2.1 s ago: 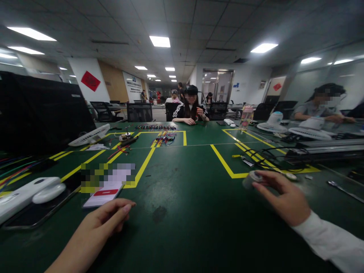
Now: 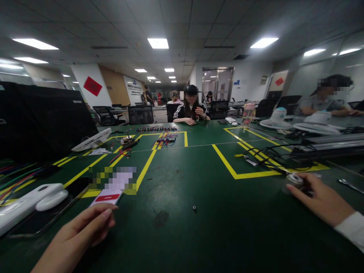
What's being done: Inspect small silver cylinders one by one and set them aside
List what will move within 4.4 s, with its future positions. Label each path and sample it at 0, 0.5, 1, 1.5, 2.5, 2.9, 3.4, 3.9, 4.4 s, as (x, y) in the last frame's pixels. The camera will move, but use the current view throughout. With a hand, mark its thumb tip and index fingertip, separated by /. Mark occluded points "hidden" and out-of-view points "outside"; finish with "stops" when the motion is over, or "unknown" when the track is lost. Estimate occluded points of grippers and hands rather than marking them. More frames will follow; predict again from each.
small silver cylindrical motor: (292, 184) (295, 185) (295, 185) (295, 185) (295, 186) (227, 190) (203, 200) stops
tiny metal gear: (195, 208) (194, 207) hidden hidden hidden hidden (203, 191) hidden hidden
left hand: (114, 213)/(115, 209) (123, 207)/(126, 206) (127, 207)/(129, 206) (126, 207)/(127, 206) (125, 208)/(127, 206) (124, 209)/(126, 206) (172, 207)/(174, 187) (204, 192)/(206, 193) (190, 200)/(193, 202)
right hand: (288, 185)/(293, 177) (199, 212)/(196, 205) (294, 175)/(292, 169) (301, 175)/(301, 173) (296, 186)/(298, 175) (229, 194)/(232, 182) (201, 217)/(201, 191) (202, 213)/(200, 195) (204, 211)/(203, 197)

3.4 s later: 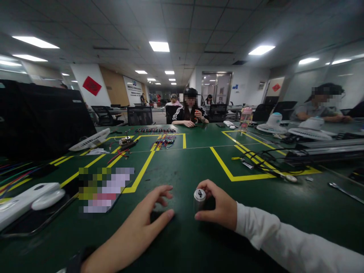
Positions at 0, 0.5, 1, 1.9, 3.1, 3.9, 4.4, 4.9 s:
small silver cylindrical motor: (200, 201) (200, 202) (201, 200) (295, 187) (288, 188) stops
tiny metal gear: (200, 192) hidden hidden (189, 207) (190, 210) hidden hidden hidden
left hand: (170, 207)/(172, 188) (201, 192)/(202, 193) (187, 201)/(190, 202) (119, 204)/(123, 198) (124, 204)/(127, 208) (124, 207)/(126, 209) (124, 206)/(125, 209) (127, 205)/(127, 212)
right hand: (198, 217)/(198, 192) (199, 213)/(196, 196) (201, 212)/(200, 197) (286, 188)/(293, 180) (195, 214)/(189, 208) (297, 179)/(292, 175) (298, 180)/(287, 174) (292, 187)/(292, 176)

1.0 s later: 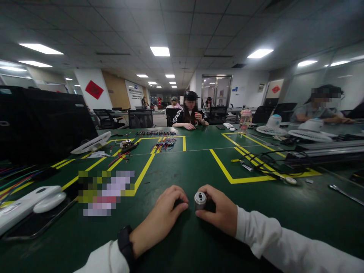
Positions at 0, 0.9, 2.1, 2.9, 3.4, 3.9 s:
small silver cylindrical motor: (200, 202) (294, 189) (287, 190) stops
left hand: (186, 204)/(189, 205) (119, 207)/(122, 201) (124, 207)/(127, 211) (124, 210)/(126, 212) (123, 210)/(125, 212) (126, 208)/(127, 215)
right hand: (199, 215)/(199, 200) (286, 190)/(292, 182) (194, 217)/(188, 211) (296, 181)/(291, 177) (296, 182)/(286, 176) (291, 189)/(291, 178)

